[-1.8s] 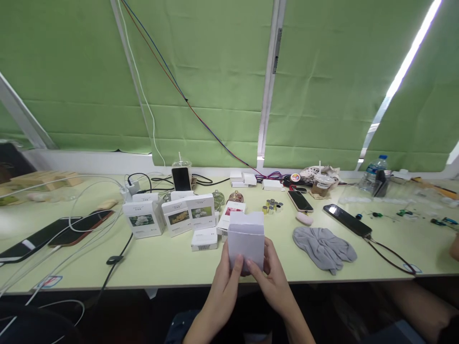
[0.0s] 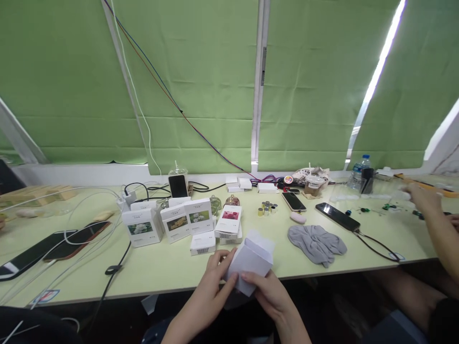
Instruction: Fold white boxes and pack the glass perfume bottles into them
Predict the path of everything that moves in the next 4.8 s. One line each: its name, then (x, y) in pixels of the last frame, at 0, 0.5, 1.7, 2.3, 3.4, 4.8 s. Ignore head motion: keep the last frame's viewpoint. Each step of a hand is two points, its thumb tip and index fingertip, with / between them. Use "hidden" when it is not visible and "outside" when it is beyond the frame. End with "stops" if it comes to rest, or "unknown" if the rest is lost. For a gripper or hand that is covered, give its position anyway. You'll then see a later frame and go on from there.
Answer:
plain white cardboard insert: (250, 263) (245, 255) (249, 207) (194, 195) (188, 202) hidden
white box with light green flower picture: (200, 217) (200, 217) (199, 234) (198, 235) (195, 233) (202, 228)
left hand: (236, 273)/(241, 250) (232, 260)/(233, 233) (194, 229)/(197, 230) (190, 228)/(192, 228) (189, 224)/(192, 223) (198, 225)/(192, 217)
right hand: (243, 274)/(241, 260) (233, 270)/(234, 260) (239, 214)/(242, 196) (180, 208)/(183, 197) (185, 219)/(184, 202) (210, 227)/(209, 212)

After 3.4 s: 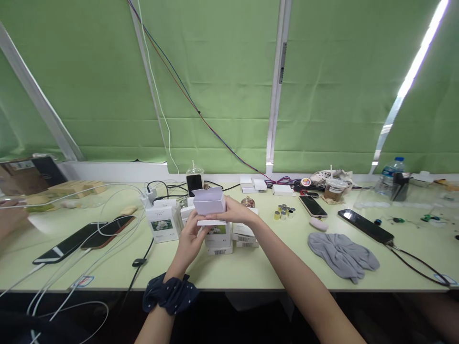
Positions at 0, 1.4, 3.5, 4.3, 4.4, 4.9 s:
white box with light green flower picture: (214, 232) (220, 227) (223, 223) stops
white box with yellow flower picture: (187, 217) (187, 217) (187, 217) (194, 232) (194, 239) (232, 268)
plain white cardboard insert: (260, 184) (260, 184) (253, 183) (280, 216) (284, 225) (293, 237)
right hand: (207, 218)/(205, 201) (229, 227)/(227, 212) (253, 188)/(256, 183) (298, 219)/(292, 216) (304, 229)/(295, 224) (315, 241)/(300, 232)

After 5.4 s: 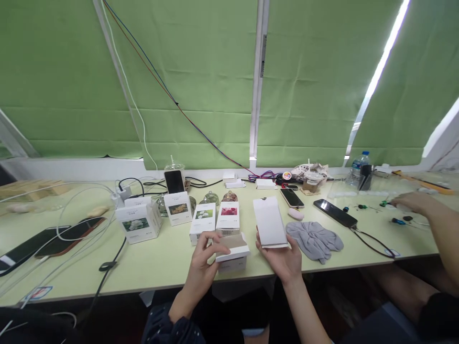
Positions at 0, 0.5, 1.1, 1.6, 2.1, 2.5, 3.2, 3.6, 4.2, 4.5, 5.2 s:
plain white cardboard insert: (270, 223) (267, 218) (266, 211) (219, 215) (216, 216) (217, 216) (224, 219) (222, 227) (228, 229) (226, 231) (224, 241)
left hand: (222, 250)/(228, 253) (221, 252)/(227, 254) (220, 254)/(228, 257) (218, 255)/(228, 254) (217, 257)/(228, 256) (217, 254)/(227, 253) (217, 253)/(220, 250) (219, 250)/(211, 231) (217, 251)/(209, 230) (218, 251)/(210, 231) (218, 253)/(214, 233)
right hand: (287, 232)/(272, 225) (281, 231)/(265, 215) (264, 215)/(262, 202) (208, 233)/(222, 203) (214, 236)/(231, 209) (216, 242)/(230, 204) (231, 231)/(234, 219) (241, 238)/(233, 225) (240, 242)/(237, 220) (239, 238)/(236, 222) (239, 239)/(235, 235)

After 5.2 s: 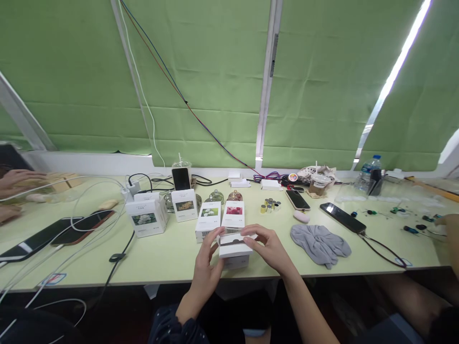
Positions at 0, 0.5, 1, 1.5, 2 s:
white box with yellow flower picture: (235, 253) (231, 257) (208, 265) (172, 259) (173, 246)
white box with yellow flower picture: (184, 205) (184, 205) (184, 207) (169, 194) (149, 203)
left hand: (224, 251)/(220, 231) (202, 246)/(198, 221) (181, 203)/(184, 191) (157, 187)/(158, 181) (131, 195)/(126, 184)
right hand: (245, 238)/(242, 234) (240, 269)/(238, 253) (220, 276)/(217, 255) (184, 274)/(185, 260) (175, 268)/(172, 257)

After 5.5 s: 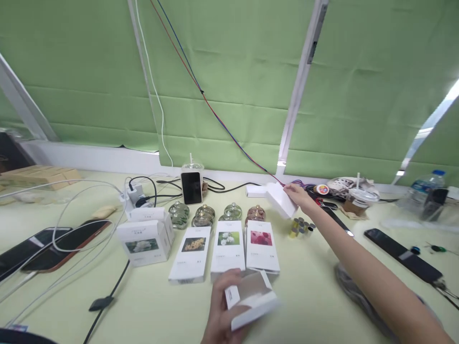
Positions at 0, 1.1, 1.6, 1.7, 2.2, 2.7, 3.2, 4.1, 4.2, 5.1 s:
white box with yellow flower picture: (250, 297) (245, 272) (242, 272) (242, 272) (245, 274) (245, 282) stops
plain white cardboard insert: (280, 200) (330, 320) outside outside (440, 318) (299, 293) (289, 297) (280, 306) (279, 307) (291, 312)
left hand: (246, 315)/(250, 305) (259, 304)/(269, 289) (255, 303)/(266, 306) (255, 303)/(265, 305) (254, 306)/(268, 313) (254, 311)/(265, 312) (250, 309)/(264, 309) (252, 310)/(261, 306) stops
right hand: (283, 189)/(283, 191) outside/(296, 273) outside/(308, 305) outside/(315, 306) (362, 301)/(332, 262) (270, 294)/(256, 258) (275, 312)/(255, 262) unknown

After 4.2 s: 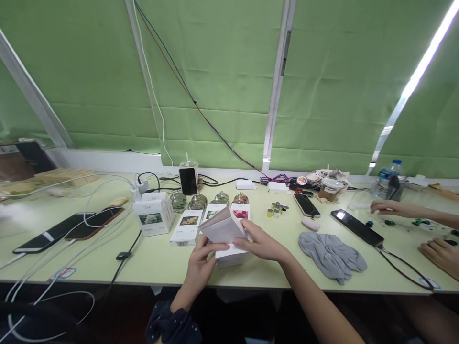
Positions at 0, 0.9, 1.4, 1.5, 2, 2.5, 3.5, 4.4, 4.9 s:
white box with yellow flower picture: (230, 255) (231, 255) (230, 252) (230, 252) (229, 252) (225, 258) (183, 223) stops
plain white cardboard insert: (223, 227) (229, 228) (230, 237) (230, 236) (229, 238) (225, 245) hidden hidden hidden
left hand: (221, 250)/(228, 248) (220, 249)/(227, 247) (219, 250)/(227, 250) (219, 249)/(226, 249) (218, 250)/(226, 248) (220, 269)/(214, 244) (176, 226)/(169, 227) unknown
right hand: (234, 241)/(233, 233) (239, 240)/(237, 231) (242, 234)/(232, 224) (243, 233)/(235, 227) (244, 239)/(240, 232) (230, 273)/(233, 253) (258, 212)/(259, 218) (246, 195)/(242, 181) (246, 192)/(243, 180)

